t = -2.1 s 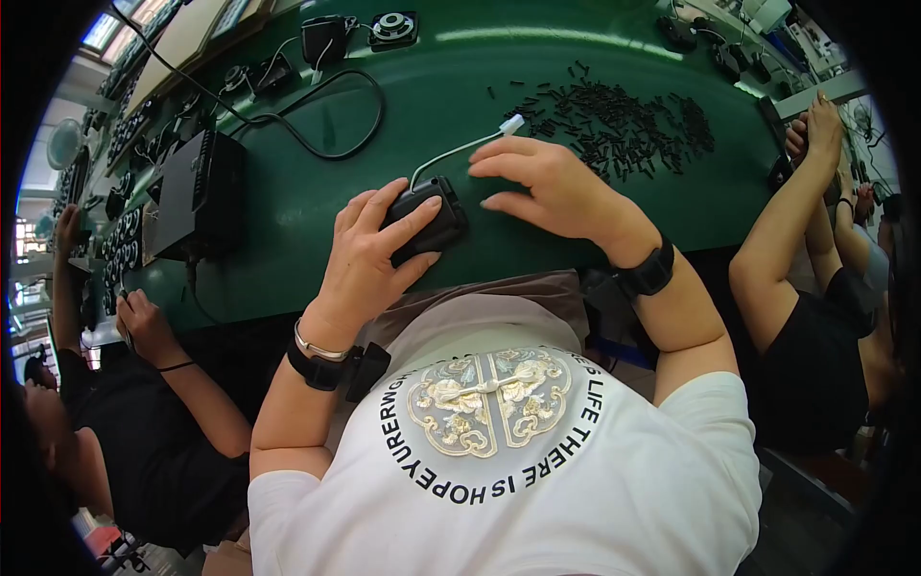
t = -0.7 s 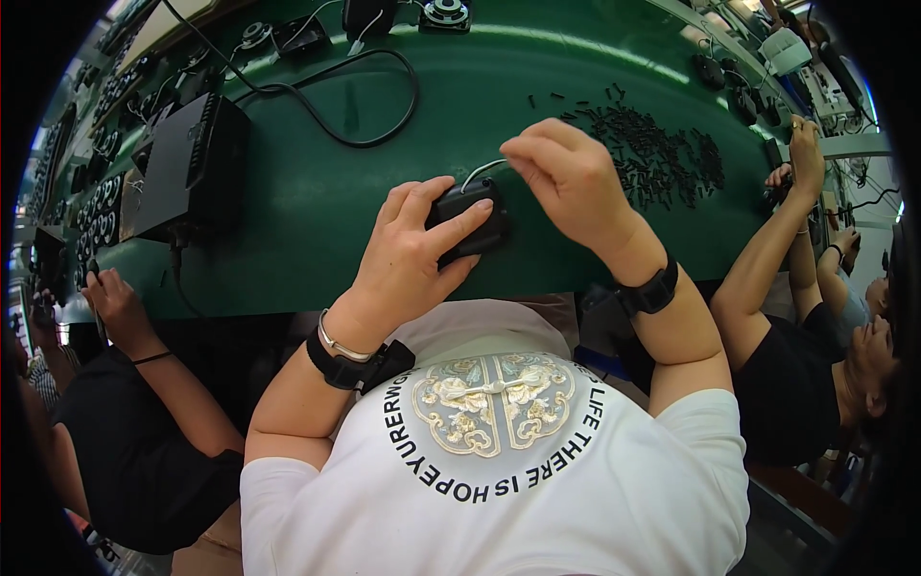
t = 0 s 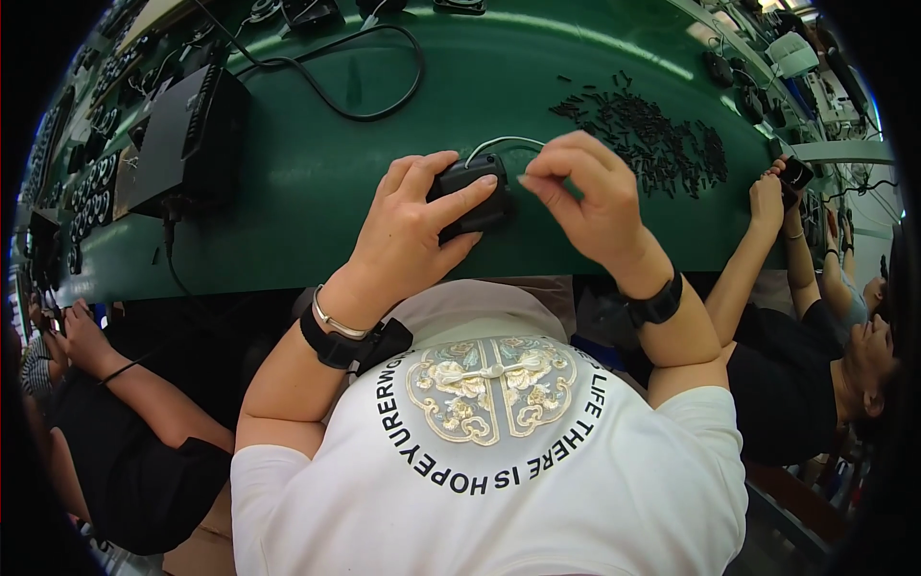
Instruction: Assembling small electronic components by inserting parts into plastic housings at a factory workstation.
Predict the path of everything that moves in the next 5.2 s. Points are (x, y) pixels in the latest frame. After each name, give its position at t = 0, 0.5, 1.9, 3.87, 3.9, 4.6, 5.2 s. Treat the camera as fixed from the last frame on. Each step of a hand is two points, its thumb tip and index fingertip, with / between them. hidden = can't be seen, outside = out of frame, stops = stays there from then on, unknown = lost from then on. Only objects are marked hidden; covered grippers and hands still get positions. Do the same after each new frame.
black plastic speaker housing: (471, 196) (475, 194) (473, 190) (478, 196) (479, 196) (536, 56) (589, 9)
small black screw: (520, 177) (503, 215) hidden hidden hidden hidden hidden
left hand: (465, 235)/(494, 184) (465, 232)/(496, 183) (469, 229)/(500, 186) (473, 234)/(495, 194) (472, 235)/(495, 194) (506, 98)/(532, 40) (579, 23)/outside
right hand: (528, 167)/(536, 155) (514, 214)/(517, 205) (475, 232)/(475, 224) (450, 175)/(451, 161) (451, 177)/(452, 162) (666, 222)/(673, 229) (658, 225)/(669, 233)

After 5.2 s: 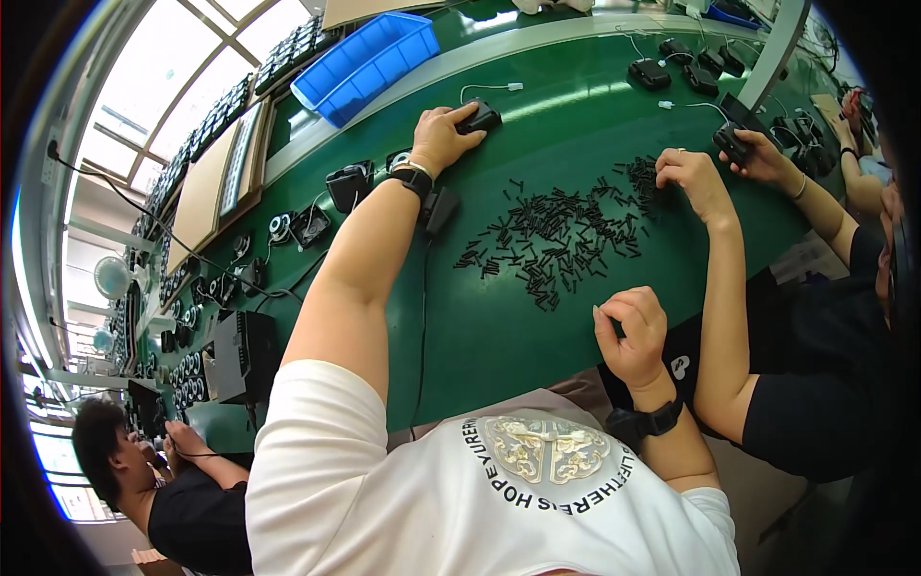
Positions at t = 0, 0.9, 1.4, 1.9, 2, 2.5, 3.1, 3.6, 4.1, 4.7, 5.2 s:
black plastic speaker housing: (311, 228) (311, 228) (311, 228) (311, 228) (311, 228) (311, 228) (311, 228) (311, 228) (311, 228) (353, 202) (344, 203)
black plastic speaker housing: (350, 186) (350, 186) (350, 186) (350, 186) (350, 186) (350, 186) (350, 186) (350, 186) (350, 186) (401, 160) (403, 178)
left hand: (482, 137)/(477, 106) (452, 128)/(462, 119) (405, 420)/(419, 411) (411, 452)/(416, 440) (408, 438)/(411, 428) (434, 428)/(442, 426) (452, 419)/(463, 422) (392, 452)/(405, 445) (298, 361)/(305, 338) (367, 218)/(336, 183) (358, 213)/(325, 186)
right hand: (600, 309)/(609, 314) (601, 328)/(606, 326) outside (632, 435)/(631, 441) (519, 378)/(501, 380) (483, 393)/(453, 355) (497, 412)/(475, 385) (477, 364)/(448, 343) (392, 157)/(396, 134) (421, 138)/(432, 123) (398, 167)/(384, 136)

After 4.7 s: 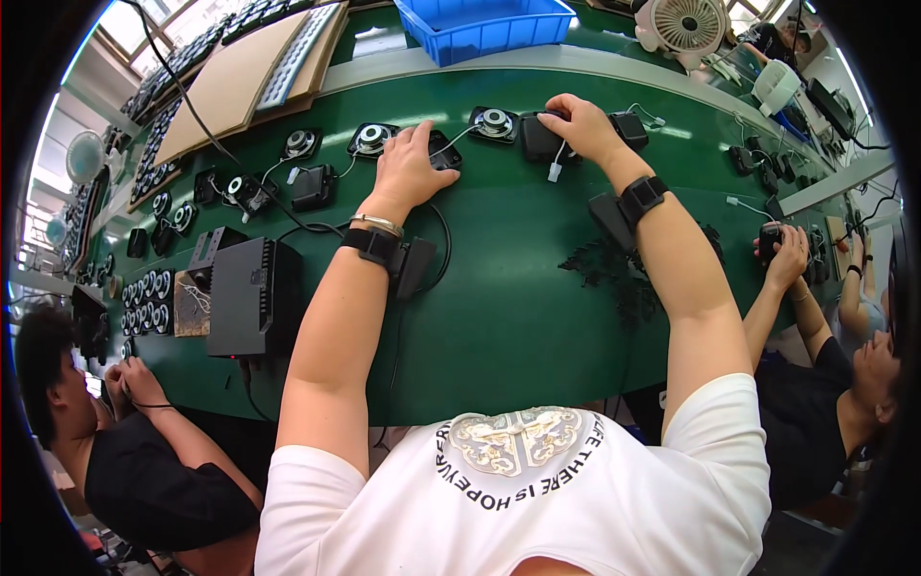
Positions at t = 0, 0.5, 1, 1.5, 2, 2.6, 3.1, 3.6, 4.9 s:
black plastic speaker housing: (439, 151) (430, 148) (419, 229) (445, 362) (488, 377) (503, 323) (516, 316) (522, 320) (496, 335)
small silver speaker with wire: (495, 124) (491, 123) (484, 211) (501, 333) (501, 337) (500, 342) (500, 342) hidden hidden
black plastic speaker housing: (544, 137) (551, 163) stops
left hand: (450, 174)/(425, 122) (446, 165)/(414, 121) (431, 248)/(411, 204) (456, 354)/(443, 350) (458, 327)/(503, 353) (478, 322)/(472, 289) (494, 312)/(488, 292) (508, 345)/(492, 263) (500, 364)/(502, 338)
right hand: (540, 119)/(549, 109) (500, 136)/(494, 97) (487, 235)/(488, 175) (501, 362)/(515, 306) (505, 374)/(479, 341) (518, 328)/(489, 268) (520, 337)/(493, 282) (536, 339)/(505, 287) (495, 351)/(513, 297)

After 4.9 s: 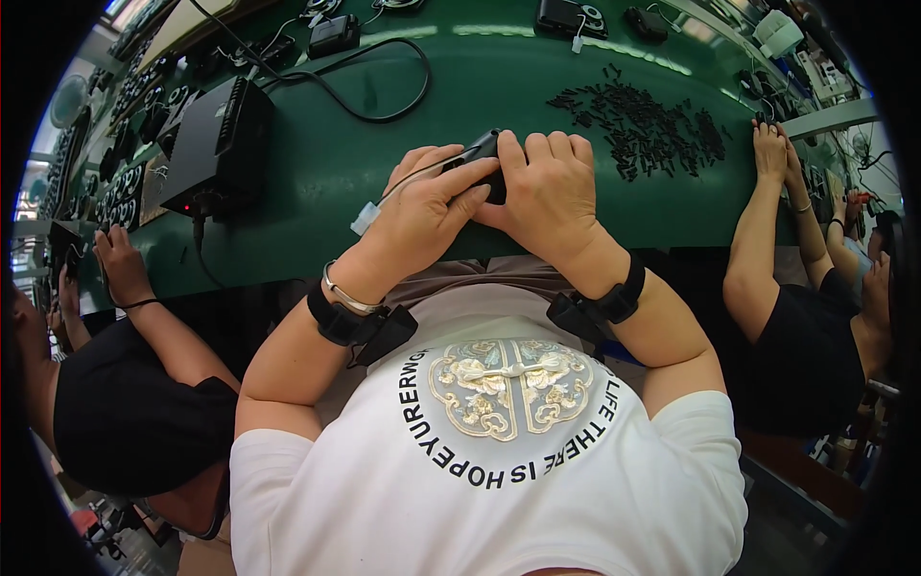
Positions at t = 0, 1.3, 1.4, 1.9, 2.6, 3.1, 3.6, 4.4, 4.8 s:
black plastic speaker housing: (482, 168) (479, 192) (482, 189) (478, 191) (482, 192) (479, 191) hidden hidden (476, 193)
small black screw: hidden (566, 124) (569, 122) (496, 154) hidden hidden hidden hidden hidden
small black screw: hidden hidden hidden hidden (582, 126) (555, 165) (517, 195) hidden hidden
small black screw: hidden hidden hidden hidden hidden hidden hidden (569, 126) (453, 163)
left hand: (486, 205)/(489, 174) (471, 232)/(492, 182) stops
right hand: (481, 199)/(502, 131) (573, 132)/(574, 118) (572, 129)/(573, 116) (503, 157)/(499, 151) (583, 138)/(581, 128) (563, 162)/(570, 155) (522, 197)/(535, 189) (573, 128)/(573, 124) (464, 164)/(459, 156)

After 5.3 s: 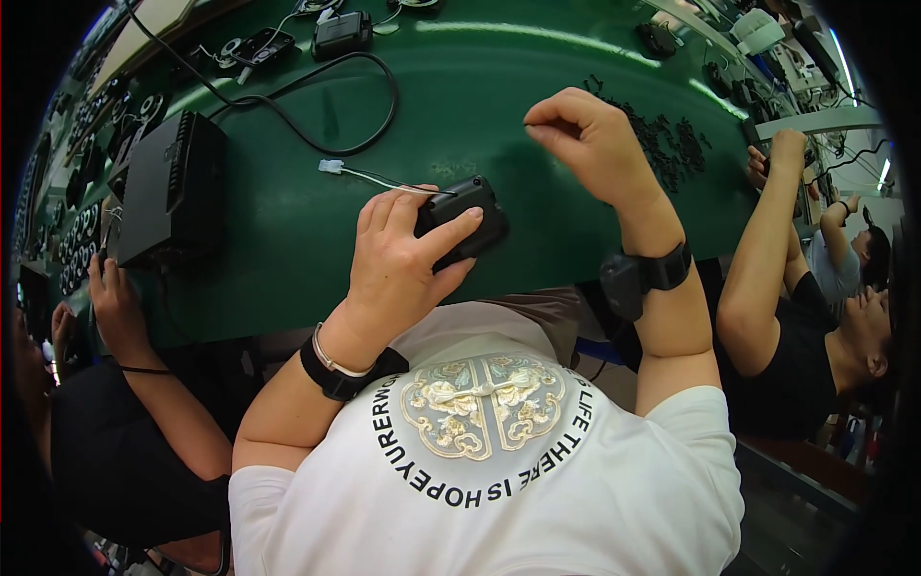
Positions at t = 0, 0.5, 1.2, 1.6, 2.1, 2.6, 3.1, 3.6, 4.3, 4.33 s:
black plastic speaker housing: (462, 222) (462, 221) (462, 221) (455, 217) (459, 222) (542, 93) (572, 6) (579, 10) (595, 11) (595, 11)
small black screw: hidden hidden (558, 131) (462, 255) hidden hidden hidden hidden hidden hidden
right hand: (535, 137)/(528, 121) (556, 131)/(556, 118) (558, 135)/(561, 129) (469, 255)/(475, 249) (504, 220)/(522, 217) (614, 229)/(624, 240) (602, 236)/(617, 246) (604, 237)/(617, 247) (560, 60)/(565, 49) (548, 49)/(551, 36)

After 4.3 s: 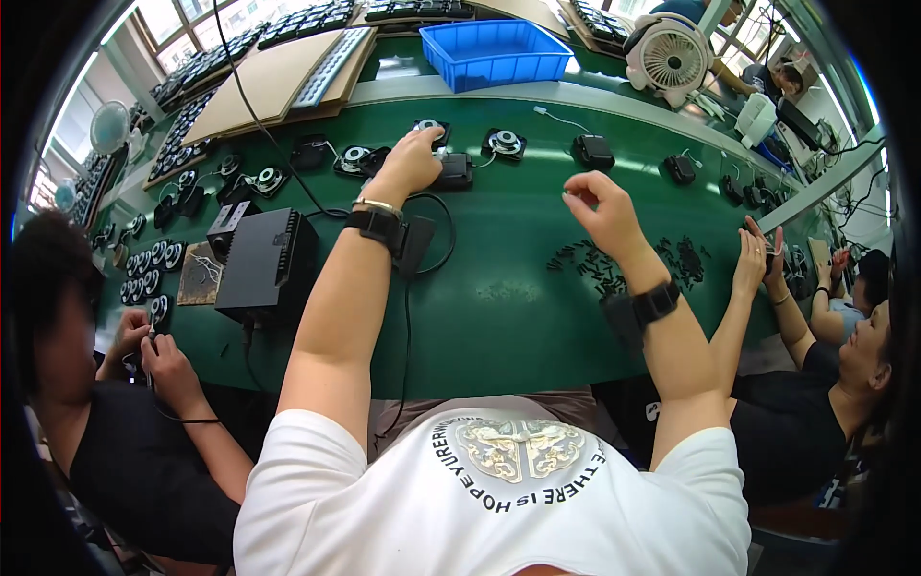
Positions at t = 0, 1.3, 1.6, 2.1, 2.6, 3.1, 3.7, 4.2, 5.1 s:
black plastic speaker housing: (377, 161) (458, 270) (472, 348) (508, 359) (537, 317) (526, 321) (523, 317) (521, 321) (527, 325)
small silver speaker with wire: (429, 134) (515, 227) (515, 301) (516, 316) (516, 316) hidden hidden hidden hidden
left hand: (431, 150)/(436, 126) (458, 253)/(455, 223) (467, 314)/(482, 265) (482, 330)/(492, 294) (506, 306)/(504, 271) (504, 287)/(508, 263) (498, 335)/(512, 271) (503, 342)/(524, 266) (505, 343)/(530, 270)
right hand: (565, 198)/(567, 186) (507, 247)/(526, 193) (504, 320)/(529, 266) (531, 374)/(544, 297) (534, 343)/(534, 271) (522, 336)/(516, 279) (523, 339)/(523, 283) (530, 342)/(528, 287) (542, 345)/(533, 291)

